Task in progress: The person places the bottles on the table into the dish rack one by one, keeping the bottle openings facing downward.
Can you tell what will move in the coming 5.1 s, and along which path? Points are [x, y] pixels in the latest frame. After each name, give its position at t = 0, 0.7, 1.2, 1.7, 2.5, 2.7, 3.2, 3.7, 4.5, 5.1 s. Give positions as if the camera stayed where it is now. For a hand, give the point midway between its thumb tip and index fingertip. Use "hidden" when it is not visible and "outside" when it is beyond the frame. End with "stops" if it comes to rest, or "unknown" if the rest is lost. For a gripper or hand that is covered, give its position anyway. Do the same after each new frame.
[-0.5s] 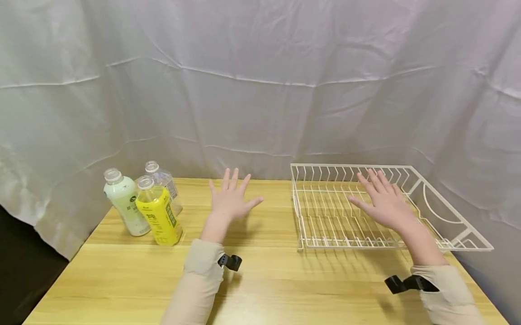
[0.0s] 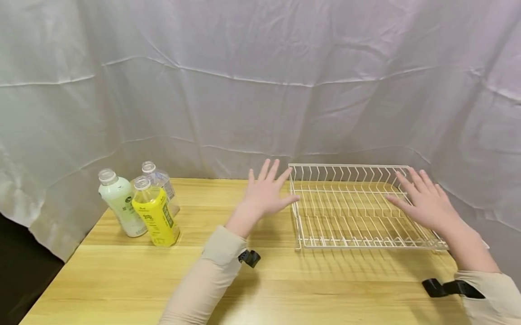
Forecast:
white wire dish rack: [369, 211] [369, 211] [359, 211] [340, 209] [306, 209] [298, 208] [285, 210] stops
left hand: [301, 182] [333, 208] [324, 211] [295, 208] [261, 209] [254, 211] [242, 211] [235, 210] [170, 227] [155, 236]
right hand: [393, 183] [418, 201] [413, 203] [391, 203] [362, 207] [356, 208] [350, 208] [348, 208] unknown

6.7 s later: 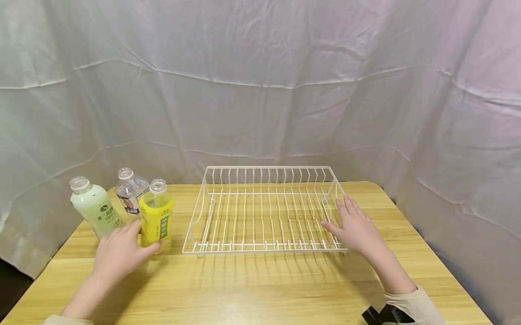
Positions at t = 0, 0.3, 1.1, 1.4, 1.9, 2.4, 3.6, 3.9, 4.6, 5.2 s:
yellow-labelled bottle: [156, 218] [163, 211] [210, 181] [243, 189] [268, 198] [281, 204] [296, 196] [296, 195] [289, 195] [278, 168]
left hand: [157, 235] [160, 229] [194, 192] [220, 194] [243, 200] [256, 205] [264, 184] [268, 188] [263, 182] [260, 153]

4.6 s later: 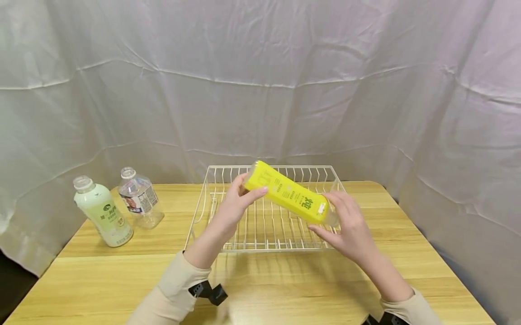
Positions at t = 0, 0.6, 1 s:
yellow-labelled bottle: [290, 194] [278, 166] hidden
left hand: [265, 182] [262, 152] unknown
right hand: [319, 209] [343, 196] unknown

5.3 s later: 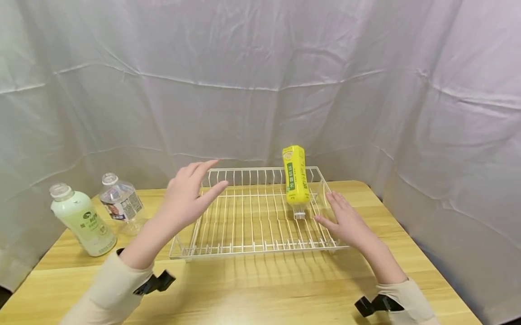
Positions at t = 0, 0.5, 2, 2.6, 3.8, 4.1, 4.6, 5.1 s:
pale green bottle: [83, 221] [83, 221] [83, 221] [83, 218] [81, 193] [100, 186] [141, 180] [195, 181]
left hand: [224, 172] [173, 195] unknown

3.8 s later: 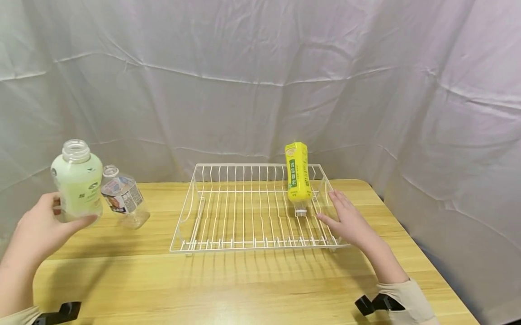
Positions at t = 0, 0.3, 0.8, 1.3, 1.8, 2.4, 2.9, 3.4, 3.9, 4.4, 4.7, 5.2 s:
pale green bottle: [79, 185] [98, 179] [140, 173] [195, 175] [234, 189] [267, 217] [269, 214] [271, 206] [265, 206] [241, 195] [223, 179] [239, 169]
left hand: [81, 205] [95, 198] [126, 191] [173, 187] [209, 196] [239, 214] [244, 208] [236, 196] [229, 194] [208, 179] [205, 162] [233, 144]
right hand: [326, 203] [325, 203] [325, 202] [325, 200] [314, 199] [298, 215] [300, 216] [301, 214] [297, 216] [312, 201] [326, 199] [325, 202]

